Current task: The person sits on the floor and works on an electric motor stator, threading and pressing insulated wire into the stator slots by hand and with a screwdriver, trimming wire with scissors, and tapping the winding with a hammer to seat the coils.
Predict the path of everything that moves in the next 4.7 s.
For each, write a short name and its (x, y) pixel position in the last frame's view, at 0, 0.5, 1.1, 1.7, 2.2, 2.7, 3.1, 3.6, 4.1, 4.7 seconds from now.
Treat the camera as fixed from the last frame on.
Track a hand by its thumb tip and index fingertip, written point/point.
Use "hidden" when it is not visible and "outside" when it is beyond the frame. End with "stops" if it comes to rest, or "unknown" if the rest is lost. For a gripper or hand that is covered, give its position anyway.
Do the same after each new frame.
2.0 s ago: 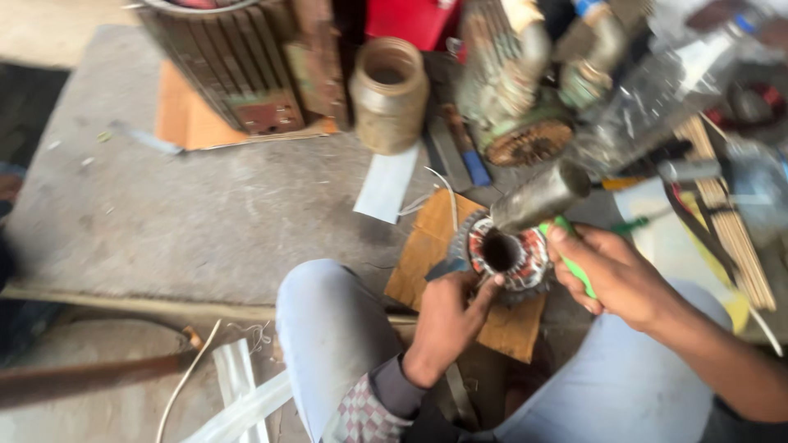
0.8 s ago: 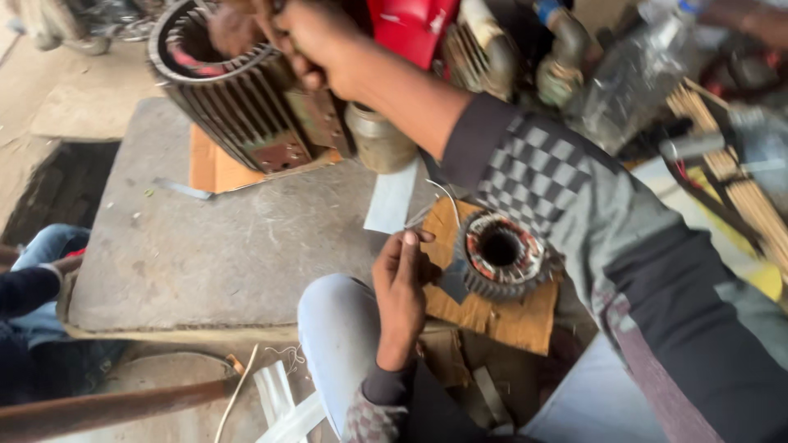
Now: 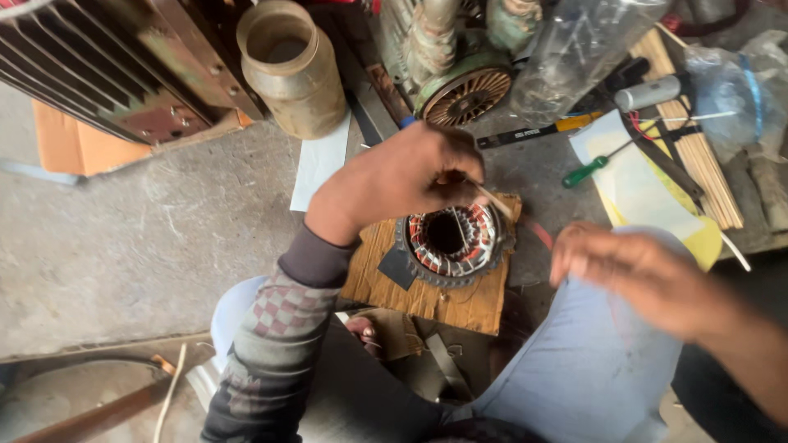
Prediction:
small motor stator with copper windings: (452, 240) (452, 240) (452, 240) (452, 240) (452, 240) (452, 240) (452, 240) (452, 240) (449, 222) (447, 223)
red wire lacing needle: (542, 236) (569, 234) (577, 242) (592, 323) (600, 291) (607, 261) (597, 250) (579, 265) (578, 295) (582, 290)
white lacing string: (490, 197) (508, 154) (530, 172) (546, 185) (565, 201) (560, 234) (541, 236) (539, 238) (545, 254) (533, 255)
left hand: (472, 201)/(473, 187) (482, 153)/(462, 147) (501, 177)/(482, 166) (610, 253)/(598, 247) (570, 250)/(599, 186) (501, 203)/(486, 186) (478, 228)/(480, 207) (473, 226)/(478, 211) (453, 281)/(463, 249) (458, 267)/(453, 244)
right hand: (577, 268)/(562, 284) (563, 276)/(551, 268) (541, 270)/(540, 269) (562, 362)/(557, 339) (620, 301)/(613, 299) (579, 278)/(581, 274) (556, 271)/(557, 269) (541, 283)/(542, 278) (546, 303)/(545, 296) (545, 293)/(543, 289)

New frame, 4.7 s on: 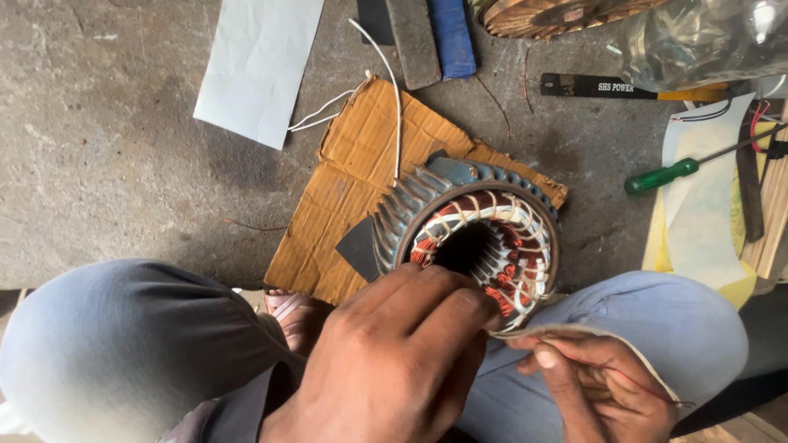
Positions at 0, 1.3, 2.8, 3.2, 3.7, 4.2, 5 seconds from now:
red wire lacing needle: (609, 370) (529, 370) outside outside hidden hidden hidden
white lacing string: (579, 330) (558, 356) hidden hidden hidden hidden hidden
left hand: (471, 338)/(479, 310) (470, 313)/(470, 305) outside outside outside outside outside
right hand: (555, 347)/(555, 343) (564, 384)/(559, 374) outside outside outside unknown

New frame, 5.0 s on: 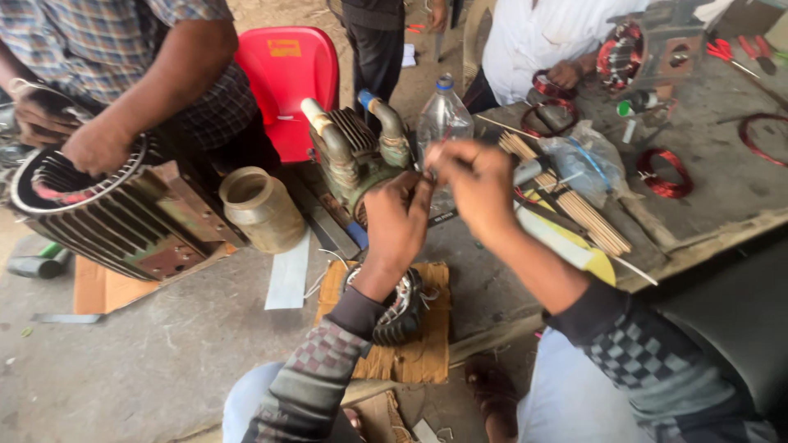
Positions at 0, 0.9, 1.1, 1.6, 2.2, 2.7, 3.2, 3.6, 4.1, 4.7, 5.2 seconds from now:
red wire lacing needle: hidden (473, 278) (445, 277) (433, 256) (445, 265) (472, 291) (510, 319) (505, 312) (485, 311) hidden hidden
white lacing string: hidden hidden (407, 240) (407, 239) (408, 256) (427, 293) (461, 307) (453, 301) (446, 303) (426, 306) (399, 289)
left hand: (426, 178)/(426, 189) (415, 229)/(415, 217) (376, 260)/(368, 261) (375, 251)/(369, 259) (385, 258)/(378, 264) (375, 303)/(372, 304) (378, 327)/(377, 332) (372, 318)/(374, 304) (376, 322)/(376, 308) (367, 295)/(364, 290) (366, 283)/(355, 271)
right hand: (436, 152)/(432, 147) (473, 229)/(471, 256) (445, 281)/(442, 291) (428, 272)/(431, 278) (442, 285)/(443, 291) (462, 320)/(452, 317) (495, 335)/(489, 337) (487, 341)/(477, 335) (461, 331)/(455, 325) (431, 324)/(425, 318) (393, 296)/(384, 290)

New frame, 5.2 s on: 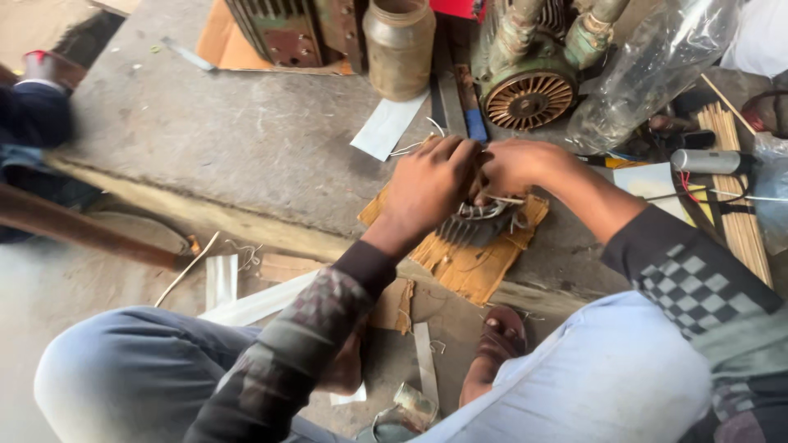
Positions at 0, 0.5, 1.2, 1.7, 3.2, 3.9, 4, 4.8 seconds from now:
small motor stator with copper windings: (474, 212) (474, 212) (473, 188) (471, 188) (484, 174) (468, 185) stops
white lacing string: (499, 198) (467, 153) (491, 174) (507, 180) hidden (499, 184) (503, 187) (495, 165)
left hand: (476, 168)/(473, 149) (478, 158)/(472, 146) (500, 209)/(480, 197) (494, 212)/(482, 203) (495, 202)/(487, 195) (496, 216)/(490, 206) (497, 212)/(490, 210) (503, 207)/(490, 191)
right hand: (482, 204)/(475, 194) (461, 151)/(470, 165) outside (515, 169)/(519, 155) (530, 139)/(526, 155) (519, 150)/(505, 171) (515, 133)/(517, 150) (491, 144)/(498, 165)

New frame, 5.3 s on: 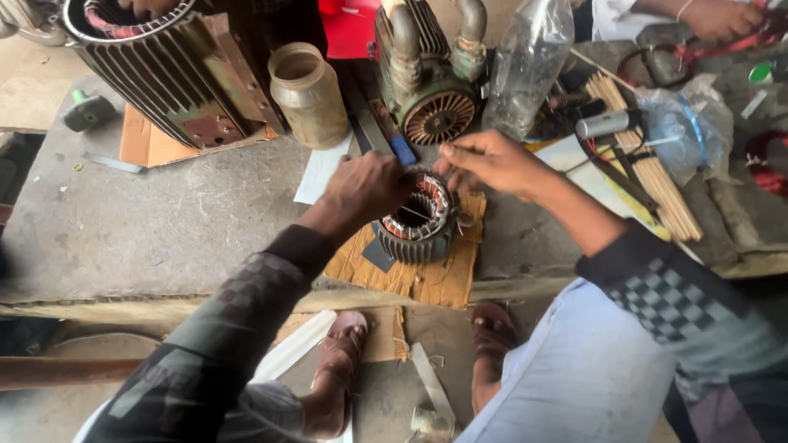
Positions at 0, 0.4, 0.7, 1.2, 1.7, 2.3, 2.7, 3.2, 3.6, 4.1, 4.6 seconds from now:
red wire lacing needle: (404, 215) (396, 211) (392, 208) hidden hidden hidden hidden (362, 146) (371, 146) (320, 173) hidden
white lacing string: (416, 214) (408, 218) (403, 221) (394, 226) (391, 221) (388, 215) (363, 217) (362, 221) (363, 223) (383, 222) (382, 224)
green-handled screwdriver: (566, 171) (566, 171) (566, 171) (566, 171) (566, 171) (566, 171) (566, 171) (566, 171) (566, 171) (566, 173) (531, 288)
left hand: (425, 185)/(395, 195) (394, 209)/(415, 239) (416, 201)/(428, 227) (391, 186)/(387, 208) (404, 173)/(400, 215) (411, 85)/(402, 139) (355, 121)/(355, 180) (379, 146)/(357, 185) (384, 148)/(356, 186) (329, 185)/(289, 161) (479, 281)/(479, 265)
right hand: (441, 155)/(436, 166) (401, 177)/(407, 156) (406, 173)/(414, 156) (437, 192)/(438, 184) (439, 248)/(433, 217) (454, 246)/(458, 238) (451, 255)/(459, 249) (455, 253)/(453, 261) (459, 250)/(455, 257) (514, 170)/(535, 170) (550, 332)/(552, 301)

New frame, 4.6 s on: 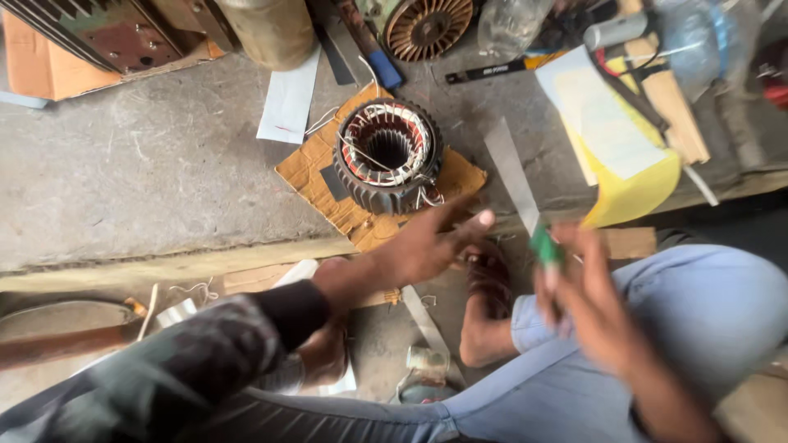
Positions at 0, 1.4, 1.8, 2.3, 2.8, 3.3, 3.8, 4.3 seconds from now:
green-handled screwdriver: (532, 221) (492, 258) (487, 239) (490, 249) (494, 262) (494, 257) stops
left hand: (479, 218)/(476, 200) (436, 201)/(446, 193) (456, 207)/(459, 193) (454, 207)/(459, 190) (451, 203)/(458, 186) (449, 200)/(452, 180) (433, 190)/(446, 179) (437, 196)/(449, 183)
right hand: (551, 267)/(551, 234) (517, 275)/(500, 301) (516, 271)/(501, 257) (531, 266)/(503, 255) (529, 260)/(496, 262) (522, 277)/(503, 263) (526, 272)/(494, 272) (528, 269)/(504, 262)

